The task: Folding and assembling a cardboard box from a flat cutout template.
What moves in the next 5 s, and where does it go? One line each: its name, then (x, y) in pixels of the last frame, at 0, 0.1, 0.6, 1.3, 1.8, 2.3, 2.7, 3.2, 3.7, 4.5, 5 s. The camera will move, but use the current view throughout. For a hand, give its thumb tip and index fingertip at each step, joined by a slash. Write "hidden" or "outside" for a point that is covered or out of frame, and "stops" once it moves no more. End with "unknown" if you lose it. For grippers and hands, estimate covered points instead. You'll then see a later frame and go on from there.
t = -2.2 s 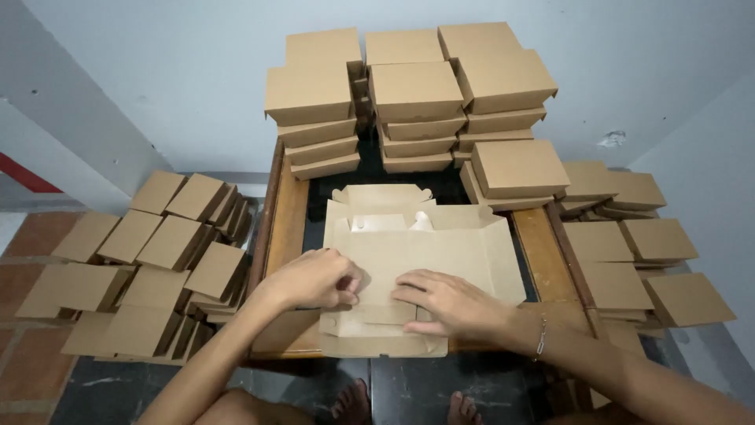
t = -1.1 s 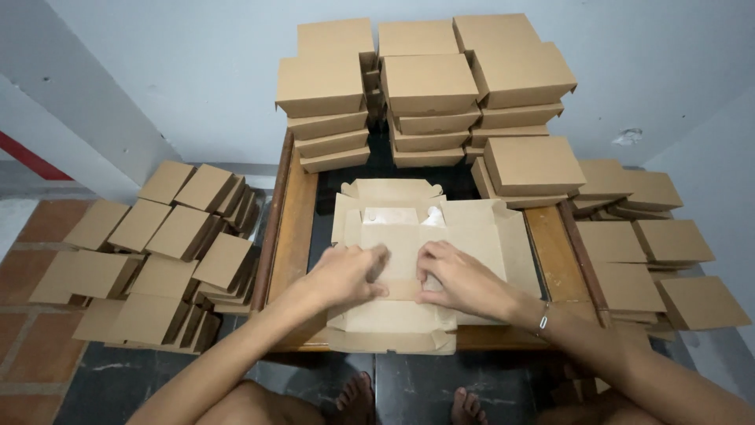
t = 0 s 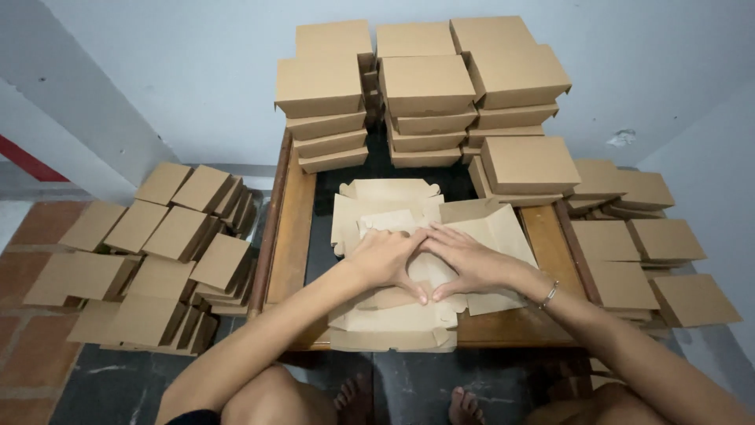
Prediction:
flat brown cardboard box template: (439, 257) (441, 257) (441, 259) (433, 246) (413, 252) (409, 252) (409, 250) (407, 249) (402, 247) stops
left hand: (423, 303)/(424, 237) (424, 305)/(426, 236) (395, 307)/(400, 254) (383, 279)/(368, 279) (376, 290)/(355, 271) (346, 291)/(339, 245) (400, 295)/(380, 261) (379, 275)/(370, 277) (403, 311)/(397, 282) (392, 270)/(390, 264) (387, 268)/(384, 281)
right hand: (432, 304)/(419, 251) (432, 305)/(419, 252) (429, 307)/(421, 255) (438, 284)/(426, 266) (410, 326)/(400, 291) (412, 328)/(396, 293) (421, 327)/(419, 288) (418, 308)/(419, 280) (412, 312)/(416, 276) (418, 280)/(426, 279) (395, 286)/(408, 278)

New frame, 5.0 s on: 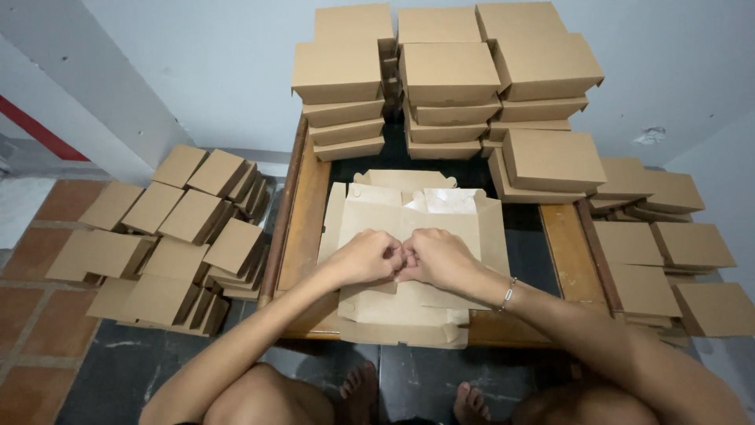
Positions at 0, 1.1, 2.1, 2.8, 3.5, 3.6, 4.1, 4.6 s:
flat brown cardboard box template: (414, 238) (416, 239) (409, 243) (366, 235) stops
left hand: (398, 261)/(394, 274) (401, 277)/(380, 250) (420, 276)/(407, 278) (397, 311)/(394, 275) (402, 253)/(397, 252) (400, 254)/(397, 244) (397, 255)/(386, 264) (389, 251)/(387, 262)
right hand: (406, 279)/(419, 272) (442, 273)/(451, 268) (442, 319)/(447, 269) (431, 308)/(416, 261) (446, 260)/(455, 265) (447, 260)/(455, 260) (445, 265)/(452, 265) (398, 268)/(411, 263)

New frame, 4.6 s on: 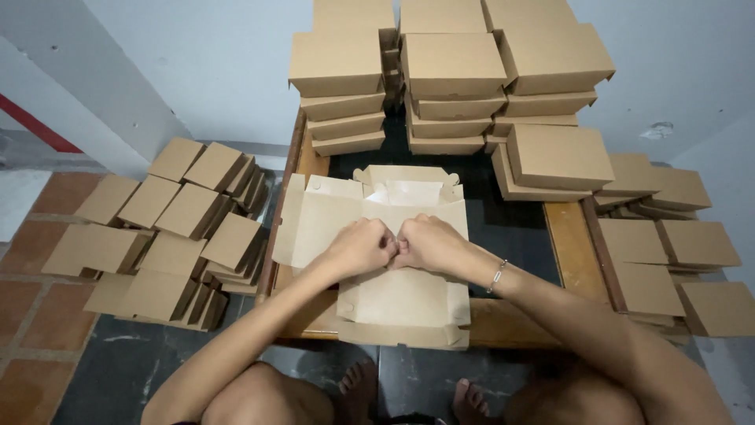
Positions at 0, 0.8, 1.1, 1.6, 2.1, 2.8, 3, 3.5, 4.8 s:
flat brown cardboard box template: (367, 229) (367, 232) (368, 233) (368, 234) (367, 233) (366, 233) (356, 234) (337, 236) (341, 239)
left hand: (388, 249)/(386, 260) (434, 266)/(419, 246) (408, 269)/(388, 243) (419, 271)/(403, 239) (420, 273)/(401, 228) (443, 268)/(438, 256) (434, 267)/(422, 268) (409, 233)/(391, 255) (412, 268)/(402, 262)
right hand: (397, 266)/(410, 260) (450, 274)/(461, 268) (452, 271)/(460, 266) (451, 275)/(460, 268) (451, 273)/(461, 267) (448, 288)/(464, 273) (443, 309)/(455, 280) (427, 278)/(431, 278) (439, 269)/(449, 263)

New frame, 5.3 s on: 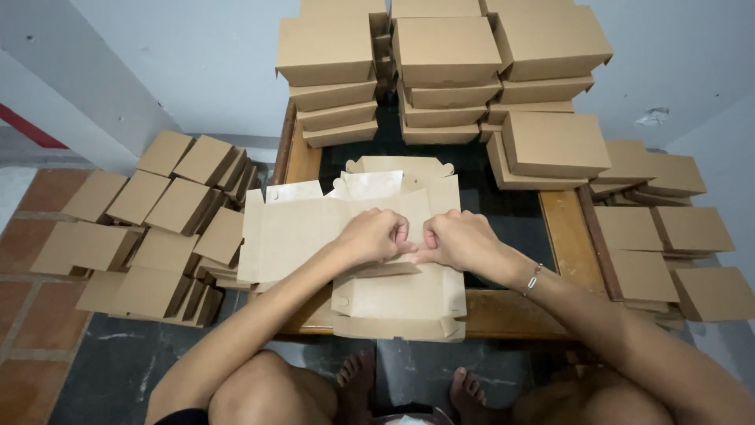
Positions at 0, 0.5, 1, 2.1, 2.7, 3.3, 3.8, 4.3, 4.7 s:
flat brown cardboard box template: (334, 231) (336, 234) (335, 233) (332, 231) (392, 226) (388, 231) (388, 239) (392, 234) (389, 187)
left hand: (408, 252)/(397, 250) (410, 252)/(396, 251) (413, 262)/(392, 248) (349, 256)/(346, 254) (433, 237)/(446, 234) (378, 214)/(367, 183) (357, 205)/(361, 202) (363, 196)/(357, 183) (348, 189)/(333, 177)
right hand: (419, 265)/(437, 254) (433, 267)/(456, 249) (439, 270)/(456, 255) (442, 283)/(456, 264) (442, 254)/(441, 225) (436, 268)/(446, 242) (437, 270)/(441, 237) (433, 270)/(434, 224) (460, 228)/(454, 210)

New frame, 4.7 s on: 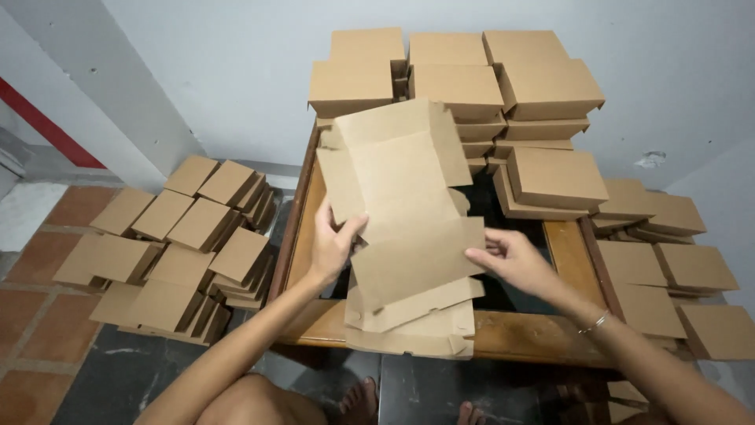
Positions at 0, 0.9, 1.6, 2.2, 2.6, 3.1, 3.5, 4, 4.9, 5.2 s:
flat brown cardboard box template: (403, 213) (471, 283) (462, 266) (461, 266) (458, 269) (460, 268) (461, 266) (460, 266) (466, 269) (453, 264)
left hand: (365, 213)/(352, 201) (378, 262)/(375, 267) (384, 310)/(377, 293) (373, 275)/(373, 271) (375, 274)/(370, 254) (375, 288)/(365, 257) (393, 292)/(376, 252) (383, 291)/(375, 234) (396, 284)/(386, 282) (378, 284)/(364, 287)
right hand: (470, 255)/(464, 238) (447, 293)/(445, 273) (421, 306)/(411, 276) (412, 303)/(396, 285) (388, 299)/(371, 288) (424, 294)/(406, 287) (429, 295)/(408, 286) (428, 295)/(409, 279) (436, 327)/(422, 275) (434, 326)/(421, 275)

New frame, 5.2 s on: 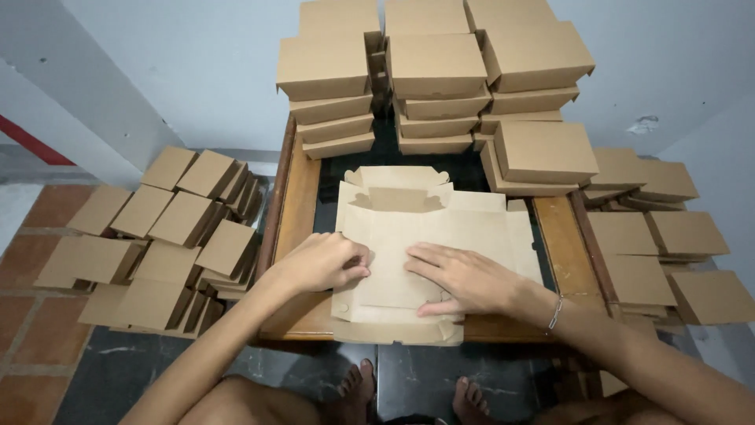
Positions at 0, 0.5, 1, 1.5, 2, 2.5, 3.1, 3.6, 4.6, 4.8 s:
left hand: (362, 274)/(348, 277) (376, 309)/(368, 280) (382, 264)/(366, 278) (377, 272)/(362, 250) (374, 286)/(363, 248) (422, 287)/(408, 242) (376, 287)/(365, 229) (418, 288)/(413, 223) (416, 267)/(412, 268) (393, 256)/(393, 258)
right hand: (422, 313)/(407, 262) (418, 312)/(408, 273) (427, 263)/(434, 269) (415, 277)/(431, 272) (409, 284)/(430, 271) (432, 285)/(446, 271) (434, 287)/(448, 274) (435, 286)/(448, 274) (441, 320)/(447, 273) (440, 299)/(442, 263)

